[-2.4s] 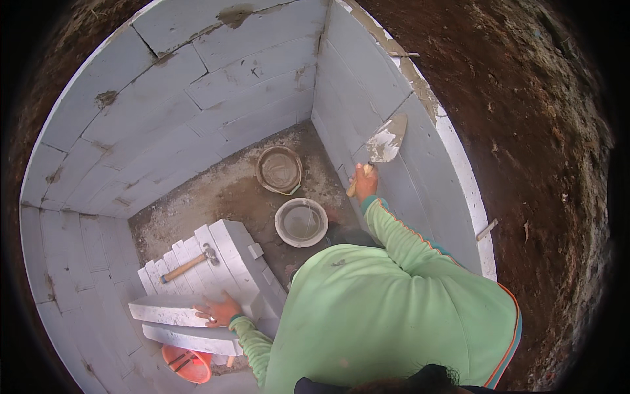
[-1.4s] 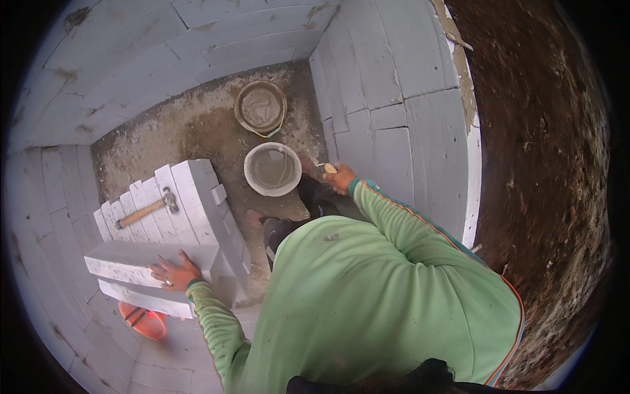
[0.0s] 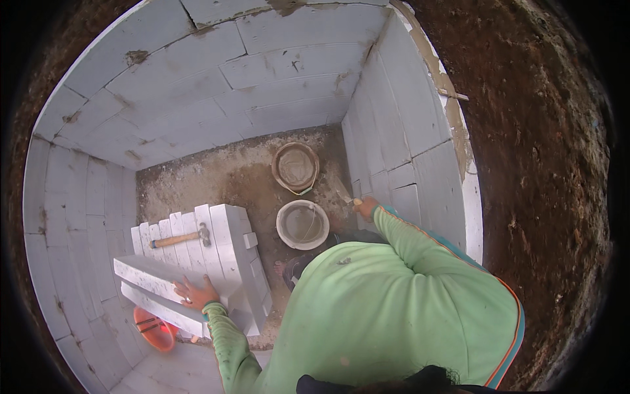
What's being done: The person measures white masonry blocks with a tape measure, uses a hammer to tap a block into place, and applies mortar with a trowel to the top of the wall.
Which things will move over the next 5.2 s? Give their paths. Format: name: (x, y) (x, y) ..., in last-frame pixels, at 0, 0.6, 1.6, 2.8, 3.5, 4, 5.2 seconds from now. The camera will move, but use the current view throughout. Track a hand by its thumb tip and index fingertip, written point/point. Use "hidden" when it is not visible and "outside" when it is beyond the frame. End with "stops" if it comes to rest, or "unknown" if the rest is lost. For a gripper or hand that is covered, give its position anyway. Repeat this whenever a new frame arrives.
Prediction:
steel trowel with wooden handle: (345, 195) (346, 200) (367, 264) hidden (367, 326) (411, 353) (388, 303)
left hand: (207, 281)/(183, 280) (211, 275)/(187, 276) (211, 272)/(187, 267) unknown
right hand: (353, 209)/(360, 210) (354, 208)/(358, 205) (361, 280)/(370, 279) (356, 331)/(359, 330) (361, 331)/(367, 330) (386, 375)/(399, 375) (372, 333)/(384, 327)

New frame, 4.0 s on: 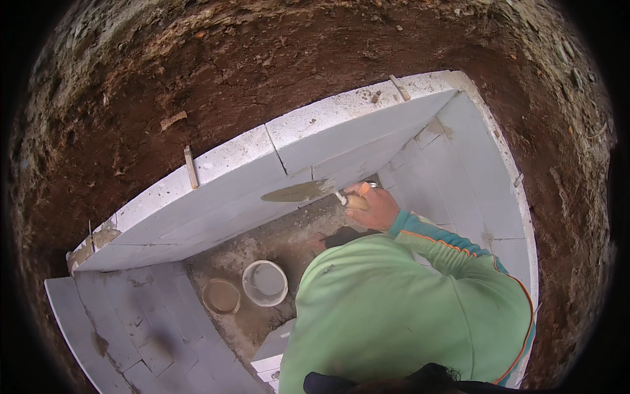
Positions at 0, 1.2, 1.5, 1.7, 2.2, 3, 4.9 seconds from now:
steel trowel with wooden handle: (310, 192) (248, 248) (257, 294) (266, 280) (265, 267) (291, 232) (294, 224)
right hand: (350, 211)/(350, 191) (288, 252)/(282, 239) (294, 279)/(284, 269) (300, 268)/(293, 259) (288, 256)/(286, 253) (306, 222)/(304, 215) (313, 224)/(311, 218)

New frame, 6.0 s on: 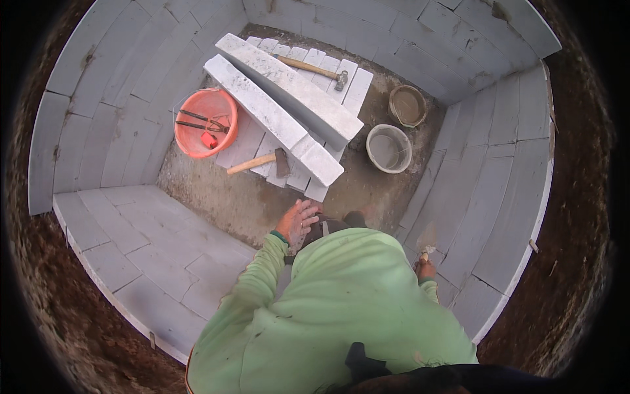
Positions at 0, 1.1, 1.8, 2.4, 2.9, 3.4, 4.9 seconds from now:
steel trowel with wooden handle: (426, 244) (402, 196) (336, 113) (333, 114) (335, 114) (335, 114) hidden
red tape measure: (209, 140) (209, 140) hidden hidden hidden (193, 136) (492, 297)
left hand: (301, 202)/(311, 205) (277, 197)/(268, 182) (215, 139)/(211, 130) (212, 136)/(207, 131) (206, 139)/(200, 136) (196, 134)/(194, 133) (478, 268)/(487, 271)
right hand: (421, 257)/(422, 258) (398, 220)/(400, 218) (328, 145)/(338, 141) (330, 160)/(350, 144) (383, 247)/(391, 247) (367, 278)/(370, 277) outside

